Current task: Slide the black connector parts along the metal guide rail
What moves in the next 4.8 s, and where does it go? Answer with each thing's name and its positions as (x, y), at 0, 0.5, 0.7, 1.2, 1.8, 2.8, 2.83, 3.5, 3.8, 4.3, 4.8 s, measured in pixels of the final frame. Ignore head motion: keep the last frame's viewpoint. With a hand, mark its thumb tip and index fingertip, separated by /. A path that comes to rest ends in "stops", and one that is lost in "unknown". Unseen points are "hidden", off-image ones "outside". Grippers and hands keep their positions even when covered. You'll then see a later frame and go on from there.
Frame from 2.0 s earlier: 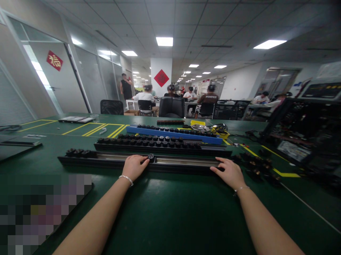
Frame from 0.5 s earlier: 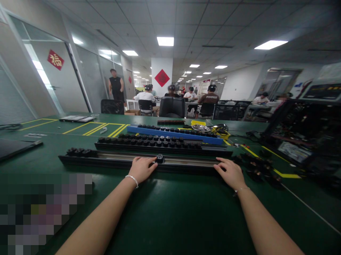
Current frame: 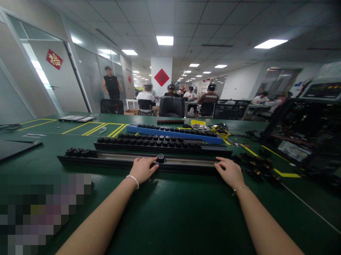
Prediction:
black connector part: (161, 158) (162, 158) (162, 158) (164, 158) (166, 158) (169, 159) (169, 159) (172, 159) (172, 159) (174, 159) (177, 159)
left hand: (158, 165)/(158, 158) (159, 165)/(158, 158) (159, 166)/(159, 159) (160, 168)/(160, 159) (161, 171)/(162, 159) stops
right hand: (215, 164)/(216, 169) (216, 164)/(215, 168) (209, 163)/(207, 165) (181, 165)/(181, 159) (167, 162)/(169, 156) (168, 160)/(170, 157) (168, 160)/(170, 157) (171, 160)/(173, 157) (171, 160)/(173, 157) (173, 160)/(175, 157) (176, 160)/(178, 158)

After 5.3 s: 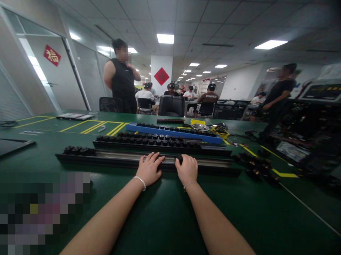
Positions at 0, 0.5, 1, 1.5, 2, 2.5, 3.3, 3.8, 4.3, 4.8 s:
black connector part: (179, 159) (183, 159) (185, 160) (188, 159) (189, 159) (190, 160) (192, 160) (195, 160) stops
right hand: (178, 159)/(180, 158) (181, 159)/(183, 158) (184, 159)/(185, 159) (186, 159)/(187, 159) (187, 159)/(188, 159) (187, 160)/(190, 158) (190, 160)/(192, 158) (192, 160)/(194, 158) stops

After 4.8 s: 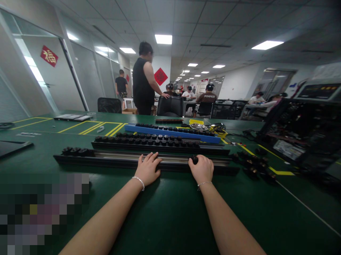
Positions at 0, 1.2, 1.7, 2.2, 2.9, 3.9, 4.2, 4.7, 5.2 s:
black connector part: (194, 160) (199, 160) (201, 160) (202, 160) (207, 161) (212, 161) (214, 162) (216, 162) (218, 161)
right hand: (192, 159)/(195, 159) (197, 159)/(199, 160) (197, 159)/(200, 158) (199, 160)/(201, 159) (204, 160)/(205, 161) (208, 160)/(210, 162) (210, 160)/(212, 161) (212, 160)/(214, 162) (214, 160)/(216, 161)

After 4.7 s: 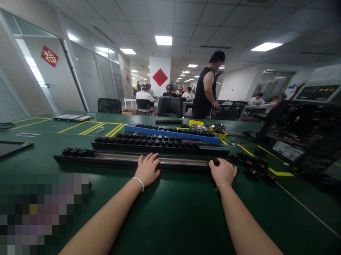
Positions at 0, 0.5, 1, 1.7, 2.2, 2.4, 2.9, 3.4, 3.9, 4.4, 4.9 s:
black connector part: (216, 162) (218, 162) (220, 162) (223, 162) (225, 163) (226, 163) (227, 163) (229, 164) (231, 164) (231, 163) (234, 163)
right hand: (212, 161)/(213, 163) (213, 161)/(216, 161) (215, 161)/(218, 161) (219, 162)/(221, 162) (221, 162)/(223, 162) (221, 162)/(224, 162) (223, 162)/(225, 162) (224, 162)/(226, 162) (226, 162)/(229, 161) (226, 162)/(230, 161) (228, 162)/(233, 161)

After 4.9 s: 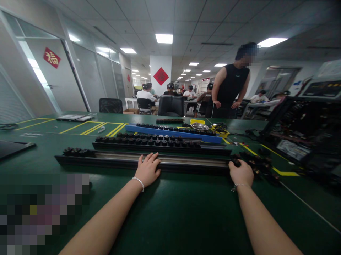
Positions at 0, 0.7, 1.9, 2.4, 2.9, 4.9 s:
black connector part: (237, 163) (242, 164) (256, 167) hidden hidden (292, 195)
right hand: (231, 162)/(236, 161) (236, 163)/(240, 162) (249, 165)/(255, 165) (271, 184)/(292, 187) (258, 169)/(262, 159) (225, 163)/(219, 159)

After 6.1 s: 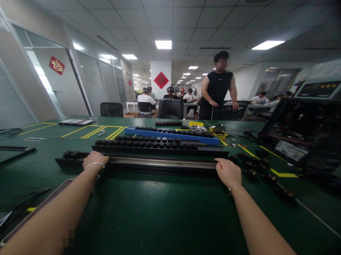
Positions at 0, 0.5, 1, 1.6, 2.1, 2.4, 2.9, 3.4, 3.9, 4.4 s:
black connector part: (102, 156) (106, 156) (109, 157) (110, 157) (112, 156) (113, 157) (114, 157) (115, 157) (116, 157) (118, 157)
left hand: (110, 156)/(95, 155) (112, 157)/(100, 156) (115, 157)/(107, 156) (116, 157)/(109, 156) (118, 157)/(111, 156) (119, 157)/(112, 156) (119, 158)/(113, 156) (121, 158)/(115, 156) (122, 158)/(116, 157) (124, 157)/(118, 157)

